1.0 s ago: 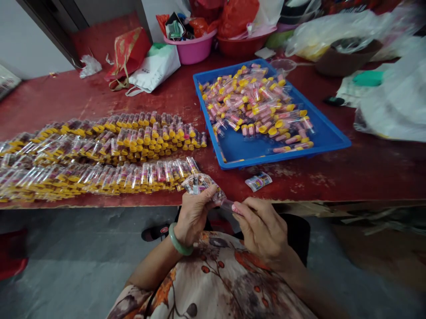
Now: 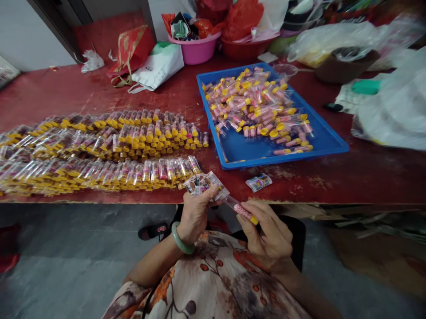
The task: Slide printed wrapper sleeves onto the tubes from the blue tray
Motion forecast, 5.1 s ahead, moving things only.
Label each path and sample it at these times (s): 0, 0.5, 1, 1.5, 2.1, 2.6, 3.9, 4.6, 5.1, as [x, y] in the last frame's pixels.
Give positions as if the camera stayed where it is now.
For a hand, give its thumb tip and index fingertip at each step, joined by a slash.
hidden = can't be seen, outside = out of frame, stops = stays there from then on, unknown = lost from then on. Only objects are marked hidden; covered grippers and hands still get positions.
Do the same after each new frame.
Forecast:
stack of printed wrapper sleeves: [202, 184] [201, 185] [208, 191] [213, 191] [226, 196] [228, 205] [218, 203] [158, 199] [137, 211]
pink tube with yellow cap: [242, 210] [245, 215] [240, 215] [248, 215] [255, 218] [247, 213] [236, 210] [176, 186] [118, 168]
left hand: [219, 185]/[215, 181] [221, 187]/[217, 184] [226, 192]/[224, 193] [234, 194]/[229, 196] [252, 213]/[245, 203] [256, 228]/[249, 216] [247, 229]/[239, 217] [163, 199]/[178, 204] [145, 208]/[156, 209]
right hand: [241, 215]/[241, 204] [246, 219]/[246, 210] [241, 225]/[242, 217] [247, 226]/[253, 218] [260, 233]/[262, 216] [255, 221]/[262, 209] [252, 229]/[246, 219] [173, 187]/[176, 174] [105, 169]/[122, 165]

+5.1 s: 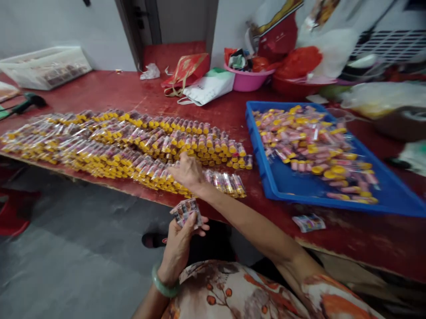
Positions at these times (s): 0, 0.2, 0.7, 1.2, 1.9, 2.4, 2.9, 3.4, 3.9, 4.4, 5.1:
stack of printed wrapper sleeves: [186, 213] [191, 213] [231, 211] [260, 203] [260, 203] [260, 208] [258, 210] [261, 210] [273, 220] [276, 224] [279, 229]
pink tube with yellow cap: hidden hidden [286, 152] [299, 213] [306, 250] [303, 251] [295, 247] [295, 243] [300, 231] [301, 231] [306, 236]
left hand: [199, 212]/[204, 217] [203, 213]/[205, 216] [248, 215]/[241, 209] [288, 214]/[277, 205] [279, 207]/[268, 205] [280, 212]/[268, 207] [282, 217]/[270, 213] [284, 219]/[274, 213] [305, 240]/[294, 230] [307, 247]/[300, 237] [313, 250]/[303, 238]
right hand: [165, 163]/[177, 163] [205, 157]/[211, 158] [287, 150]/[289, 151] [285, 213]/[292, 209] [302, 253]/[304, 240] [292, 250]/[305, 245] [286, 248]/[288, 246] [292, 256]/[295, 236] [292, 248]/[314, 238] [299, 250]/[311, 235] [311, 259]/[321, 250]

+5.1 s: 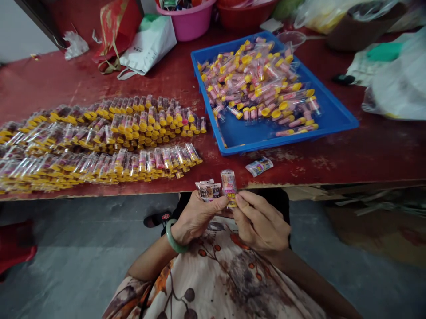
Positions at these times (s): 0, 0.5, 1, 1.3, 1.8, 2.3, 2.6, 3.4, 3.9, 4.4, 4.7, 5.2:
stack of printed wrapper sleeves: [208, 190] [210, 191] [210, 189] [208, 191] [210, 196] [199, 195] [163, 187] [144, 198] [170, 190] [168, 193] [150, 191] [116, 200]
pink tube with yellow cap: [229, 188] [230, 188] [227, 185] [226, 187] [230, 194] [217, 192] [187, 166] [102, 127] hidden hidden hidden hidden
pink tube with yellow cap: hidden hidden hidden hidden hidden hidden hidden hidden hidden hidden [227, 115] [122, 190]
left hand: [230, 199]/[231, 189] [232, 200]/[231, 193] [230, 200]/[231, 193] [229, 200]/[233, 194] [229, 206]/[236, 199] [219, 205]/[222, 206] [173, 183]/[188, 190] [147, 196]/[158, 200] [176, 190]/[184, 195] [175, 190]/[185, 192] [157, 185]/[167, 184] [119, 193]/[136, 196]
right hand: [236, 205]/[235, 197] [237, 206]/[233, 196] [237, 205]/[232, 196] [237, 207]/[238, 193] [232, 211]/[240, 178] [224, 198]/[225, 172] [181, 162]/[186, 146] [82, 111]/[92, 115] [224, 99]/[224, 104] [230, 115]/[232, 117] [221, 115]/[221, 109] [113, 189]/[118, 192]

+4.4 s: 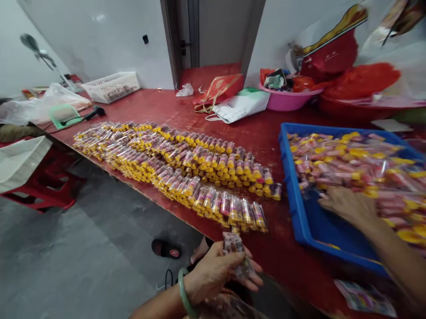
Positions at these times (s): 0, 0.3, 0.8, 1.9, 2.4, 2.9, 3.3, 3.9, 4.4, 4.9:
stack of printed wrapper sleeves: [234, 245] [219, 231] [187, 219] [168, 215] [172, 215] [198, 216] [228, 218] [270, 235] [296, 247] [297, 252]
pink tube with yellow cap: hidden hidden hidden [182, 167] [180, 169] [217, 187] [266, 218] [321, 264] [347, 285] [359, 295]
pink tube with yellow cap: hidden [343, 205] [196, 215] [177, 211] [181, 210] [207, 217] [239, 224] [293, 242] [318, 264] [319, 271]
left hand: [250, 252]/[253, 258] [234, 234]/[236, 235] [197, 217]/[204, 227] [173, 213]/[183, 213] [178, 214]/[187, 214] unknown
right hand: [326, 197]/[331, 201] [335, 200]/[334, 193] [196, 211]/[194, 214] [184, 165]/[184, 166] [185, 166]/[184, 156] [228, 190]/[224, 182] [286, 226]/[273, 224] [350, 263]/[342, 271] [396, 299]/[391, 283] [397, 312]/[408, 296]

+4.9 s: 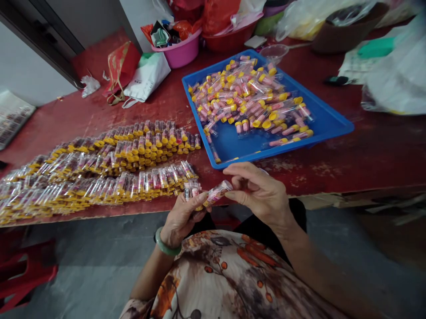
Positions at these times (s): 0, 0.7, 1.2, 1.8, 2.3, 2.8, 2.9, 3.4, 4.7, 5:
stack of printed wrapper sleeves: [190, 190] [195, 187] [200, 185] [204, 182] [217, 179] [201, 176] [199, 177] [197, 177] [200, 184] [202, 183]
pink tube with yellow cap: [217, 193] [226, 181] [263, 182] [248, 180] [238, 180] [222, 182] [218, 182] [218, 181] [216, 187] [224, 190]
pink tube with yellow cap: [196, 195] [201, 189] [223, 178] [219, 180] stops
left hand: [207, 194]/[206, 202] [214, 188]/[213, 194] [226, 182]/[224, 182] [209, 179]/[213, 180] [235, 176]/[229, 182] [216, 176]/[212, 184] [214, 176]/[210, 183] [213, 176]/[207, 185] [214, 181]/[211, 192] [208, 178]/[218, 186]
right hand: [228, 191]/[224, 179] [239, 179]/[234, 191] [275, 183]/[271, 189] [256, 179]/[252, 186] [248, 178]/[241, 188] [226, 188]/[221, 183] [223, 188]/[219, 181] [229, 198]/[232, 184] [224, 199]/[224, 189] [237, 188]/[232, 182]

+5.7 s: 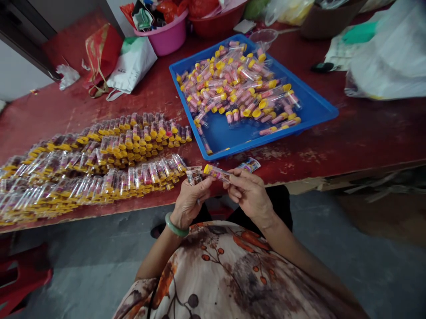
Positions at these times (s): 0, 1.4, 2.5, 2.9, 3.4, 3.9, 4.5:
stack of printed wrapper sleeves: [194, 175] [204, 181] [203, 191] [199, 193] [199, 192] [201, 193] [183, 191]
pink tube with yellow cap: [217, 174] [222, 192] [224, 192] [220, 194] [220, 195] [221, 193] [200, 190]
left hand: [212, 177]/[207, 183] [216, 182]/[217, 190] [223, 194]/[211, 205] [220, 196]/[210, 203] [218, 194]/[212, 202] [221, 195]/[212, 203] [201, 191]/[200, 191]
right hand: [230, 177]/[228, 176] [228, 177]/[223, 170] [232, 210]/[227, 211] [231, 209]/[226, 209] [227, 212]/[229, 208] [231, 209]/[228, 207] [220, 197]/[220, 187]

